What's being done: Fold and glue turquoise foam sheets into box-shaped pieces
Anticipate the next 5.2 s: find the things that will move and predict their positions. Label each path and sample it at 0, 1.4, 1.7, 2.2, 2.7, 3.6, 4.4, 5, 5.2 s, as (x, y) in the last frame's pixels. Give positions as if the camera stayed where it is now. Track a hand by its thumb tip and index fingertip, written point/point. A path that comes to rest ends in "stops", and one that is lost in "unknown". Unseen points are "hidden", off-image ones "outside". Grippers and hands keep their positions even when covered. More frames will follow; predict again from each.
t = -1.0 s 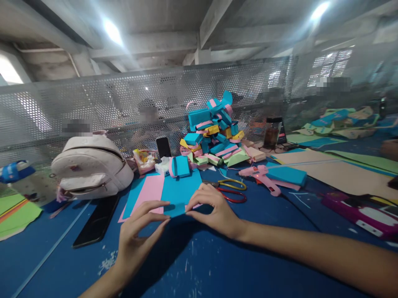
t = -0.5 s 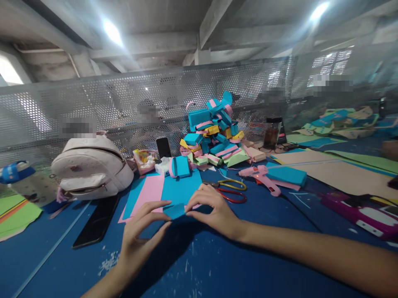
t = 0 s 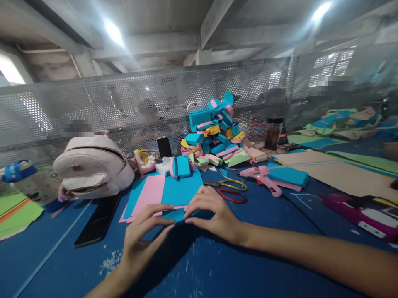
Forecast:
folded turquoise foam box piece: (178, 219) (179, 220) (179, 220) (179, 219) (180, 217) (182, 214) (185, 214) (187, 209) (187, 209)
left hand: (170, 226)/(174, 224) (175, 228)/(179, 228) (175, 228)/(178, 228) (172, 225)/(176, 225) (167, 222)/(171, 222) (163, 212)/(166, 213) (167, 218)/(172, 211) (167, 222)/(177, 219) (173, 238)/(188, 240)
right hand: (186, 222)/(187, 219) (186, 225)/(185, 220) (187, 223)/(186, 221) (187, 219)/(187, 219) (188, 210)/(189, 213) (198, 230)/(196, 236) (186, 256)/(189, 252) (189, 245)/(184, 252) (189, 242)/(184, 248)

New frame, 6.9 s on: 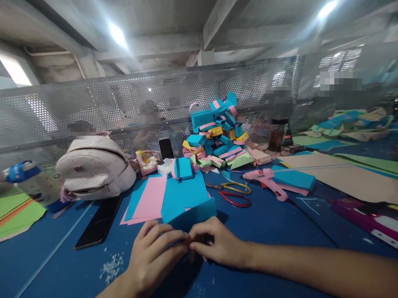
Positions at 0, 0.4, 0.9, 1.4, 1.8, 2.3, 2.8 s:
left hand: (179, 246)/(188, 246) (176, 249)/(188, 250) (178, 248)/(186, 251) (180, 250)/(192, 249) (169, 258)/(189, 246) (169, 248)/(185, 242) (168, 235)/(181, 232)
right hand: (189, 246)/(188, 253) (190, 236)/(182, 238) (191, 237)/(184, 240) (190, 238)/(184, 242) stops

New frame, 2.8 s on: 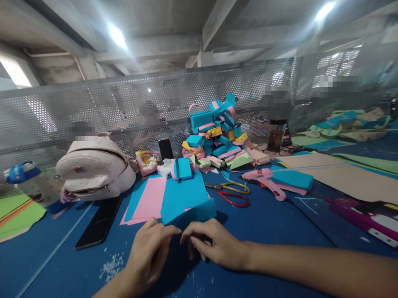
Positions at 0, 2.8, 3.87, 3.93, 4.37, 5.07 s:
folded turquoise foam box piece: (188, 214) (187, 220) (183, 209) (185, 209) (184, 207) (187, 224)
left hand: (167, 234)/(180, 231) (179, 239)/(167, 203) (162, 229)/(181, 223) (163, 228)/(179, 219) (169, 222)/(165, 194) (166, 250)/(179, 206)
right hand: (190, 238)/(181, 243) (197, 208)/(197, 207) (197, 218)/(190, 208) (196, 213)/(195, 209) (200, 198)/(198, 200) (200, 203)/(197, 204)

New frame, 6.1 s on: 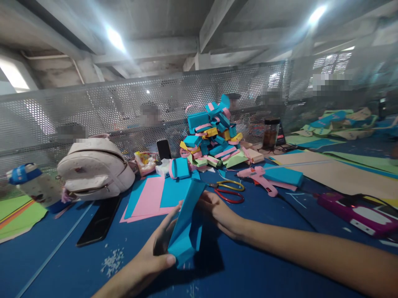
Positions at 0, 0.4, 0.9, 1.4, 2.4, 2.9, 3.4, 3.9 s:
folded turquoise foam box piece: (187, 223) (183, 219) (180, 207) (184, 208) (188, 212) (190, 211) (191, 210) (188, 209)
left hand: (172, 254)/(179, 208) (175, 240)/(174, 203) (173, 223)/(167, 199) (179, 231)/(180, 209) (179, 241)/(190, 222) (179, 240)/(191, 221) (174, 236)/(187, 217) (179, 235)/(164, 200)
right hand: (194, 199)/(191, 201) (194, 194)/(197, 193) (184, 227)/(179, 221) (184, 231)/(175, 232) (181, 241)/(186, 253) (185, 229)/(204, 247) (186, 223)/(206, 237) (185, 223)/(211, 231)

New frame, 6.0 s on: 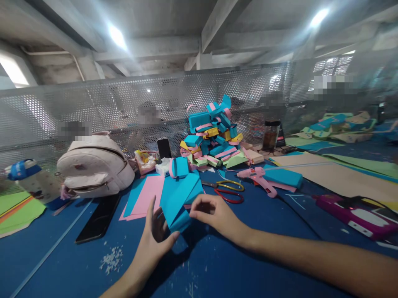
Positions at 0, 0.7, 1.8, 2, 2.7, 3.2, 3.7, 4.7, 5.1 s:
folded turquoise foam box piece: (180, 201) (178, 199) (174, 194) (177, 193) stops
pink hot glue gun: (257, 177) (256, 176) (201, 193) (203, 194) (204, 195) (203, 192) (203, 195) (205, 192) (206, 192)
left hand: (177, 227)/(154, 197) (172, 220)/(153, 197) (172, 211)/(153, 194) stops
right hand: (190, 214)/(194, 214) (258, 187)/(259, 184) (206, 214)/(201, 217) (205, 218)/(198, 216) (207, 218)/(201, 216) (206, 217)/(203, 217) (208, 217)/(211, 223) (209, 212)/(217, 226) (211, 210)/(217, 223)

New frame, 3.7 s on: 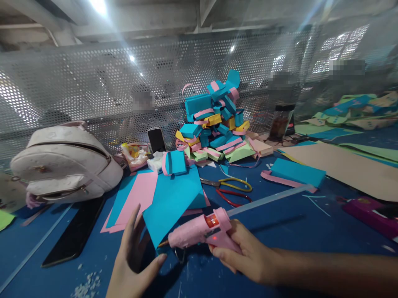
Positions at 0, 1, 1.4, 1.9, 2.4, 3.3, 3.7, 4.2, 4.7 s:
folded turquoise foam box piece: (171, 209) (169, 208) (169, 208) (168, 209) (166, 209) (162, 209) (163, 209) (163, 208) (156, 209)
pink hot glue gun: (207, 230) (209, 227) (211, 225) (213, 222) (214, 214) (214, 211) (215, 211) (218, 206) (223, 196)
left hand: (163, 243)/(140, 205) (160, 243)/(138, 206) (160, 244)/(138, 207) (158, 243)/(138, 207) (156, 241)/(136, 207) (152, 239)/(132, 210) (152, 239)/(133, 210) (150, 238)/(135, 210) (135, 241)/(131, 211)
right hand: (212, 250)/(216, 256) (214, 246)/(225, 260) (217, 241)/(225, 255) (217, 237)/(229, 254) (217, 229)/(226, 243) (217, 224)/(221, 236) (217, 225)/(223, 238) (219, 220)/(211, 223) (225, 201)/(232, 226)

